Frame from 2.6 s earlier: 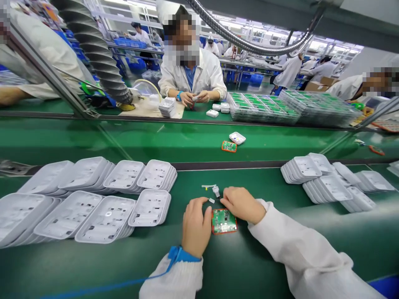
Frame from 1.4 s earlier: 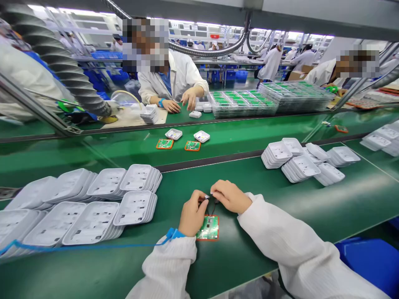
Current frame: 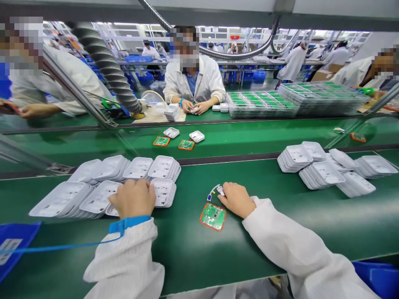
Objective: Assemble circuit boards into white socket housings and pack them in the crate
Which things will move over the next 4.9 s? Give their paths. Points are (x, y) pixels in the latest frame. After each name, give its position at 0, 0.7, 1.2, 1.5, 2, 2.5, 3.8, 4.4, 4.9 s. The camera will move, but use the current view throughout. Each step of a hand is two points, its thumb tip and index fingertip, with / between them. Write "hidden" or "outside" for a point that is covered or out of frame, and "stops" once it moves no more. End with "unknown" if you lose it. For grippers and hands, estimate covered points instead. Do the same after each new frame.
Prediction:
green circuit board with orange rim: (213, 217) (230, 212) (236, 212) (236, 205) (237, 192) (235, 193) (237, 215) (197, 140) (197, 140)
white socket housing: hidden (216, 198) (216, 204) (212, 201) (216, 200) (215, 201) (213, 203) (219, 130) (219, 130)
left hand: (149, 184)/(146, 189) (210, 198)/(211, 185) (213, 193)/(214, 191) (209, 191)/(210, 190) (210, 192)/(211, 190) (208, 193)/(210, 190) (208, 192)/(212, 188) (209, 192)/(208, 185) (223, 200)/(225, 196)
right hand: (219, 194)/(225, 193) (222, 192)/(218, 192) (219, 194)/(218, 191) (215, 198)/(214, 197) (216, 196)/(216, 200) (214, 198)/(215, 203) (217, 204)/(218, 196) (224, 140)/(229, 139) (257, 133)/(263, 132)

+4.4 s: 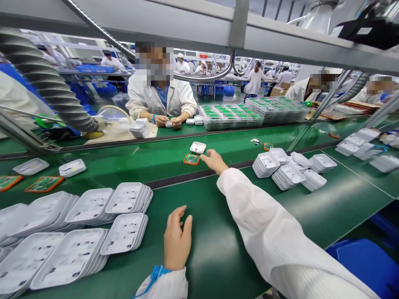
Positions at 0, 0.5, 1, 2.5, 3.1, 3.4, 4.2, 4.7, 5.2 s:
green circuit board with orange rim: (268, 147) (268, 147) (268, 147) (218, 243) (213, 246) (212, 248) (210, 257) (205, 258) (205, 258)
small white plastic insert: (255, 141) (255, 141) (226, 131) (233, 225) (220, 226) (219, 226) (214, 234) (209, 233) (195, 231)
left hand: (189, 216)/(187, 208) (206, 221)/(208, 215) (205, 218)/(208, 214) (203, 225)/(199, 229) (206, 220)/(204, 219) (208, 220)/(207, 221) (204, 223)/(205, 225) (193, 225)/(194, 223) (117, 190)/(114, 189)
right hand: (201, 156)/(206, 154) (232, 144)/(238, 143) (227, 142)/(228, 143) (213, 201)/(212, 201) (213, 214)/(212, 216) (213, 215)/(211, 218) (208, 219)/(209, 223) (205, 218)/(204, 211) (196, 220)/(200, 217)

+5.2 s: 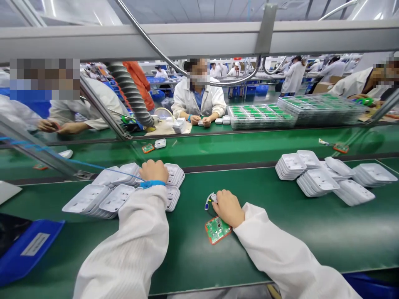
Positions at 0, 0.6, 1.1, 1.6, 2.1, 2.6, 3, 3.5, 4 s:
green circuit board with orange rim: (218, 229) (221, 220) (232, 224) (238, 198) (239, 197) (239, 199) (241, 204) (243, 210) (245, 215)
white socket housing: hidden (212, 205) (215, 211) (218, 206) (219, 205) (220, 208) (223, 206) stops
left hand: (163, 166)/(161, 166) (205, 201)/(208, 188) (215, 199)/(214, 197) (211, 196)/(212, 195) (210, 196)/(212, 196) (209, 199)/(212, 198) (208, 199)/(210, 197) (210, 200)/(214, 194) (208, 196)/(211, 191)
right hand: (214, 202)/(218, 200) (219, 197)/(214, 196) (219, 198)/(218, 197) (217, 202)/(217, 204) (217, 200)/(217, 203) (214, 204)/(215, 208) (216, 206)/(218, 205) (220, 208)/(222, 197) (221, 203)/(218, 193)

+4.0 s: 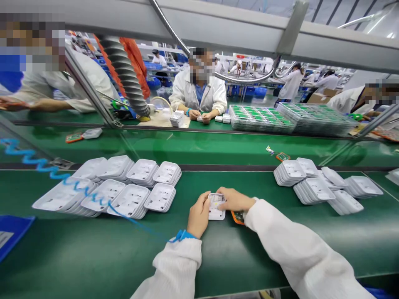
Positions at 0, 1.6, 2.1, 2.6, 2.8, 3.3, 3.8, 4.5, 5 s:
green circuit board with orange rim: (238, 217) (120, 159) stops
white socket housing: (216, 206) (203, 138) stops
stack of white socket housings: (167, 174) (167, 174) (167, 174) (167, 174) (167, 174) (167, 174) (169, 174) (184, 185) (186, 223)
left hand: (207, 198)/(210, 193) outside outside outside outside (147, 231)/(145, 229) (153, 209)/(150, 213) (186, 199)/(181, 195) (188, 223)/(177, 217)

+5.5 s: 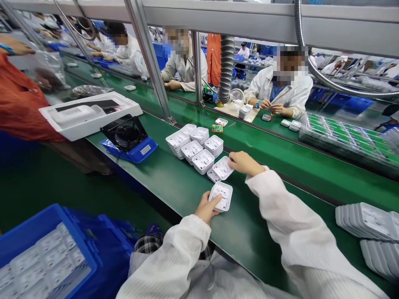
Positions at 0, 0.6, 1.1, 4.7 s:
stack of white socket housings: (220, 197) (222, 198) (192, 228) hidden
few nested white socket housings: (223, 168) (222, 193) (194, 223) hidden
left hand: (219, 192)/(215, 191) (220, 196)/(214, 189) (194, 233)/(189, 206) (195, 158)/(195, 162)
right hand: (230, 164)/(229, 164) (225, 187)/(223, 178) (194, 224)/(194, 203) (202, 158)/(209, 160)

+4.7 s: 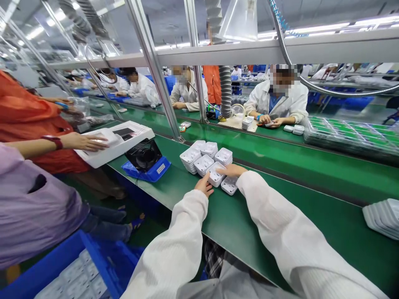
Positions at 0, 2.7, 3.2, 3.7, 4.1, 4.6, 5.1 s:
stack of white socket housings: (216, 174) hidden outside hidden hidden hidden hidden
stack of white socket housings: (224, 157) (224, 157) (224, 157) (224, 157) (224, 157) (225, 158) (185, 182)

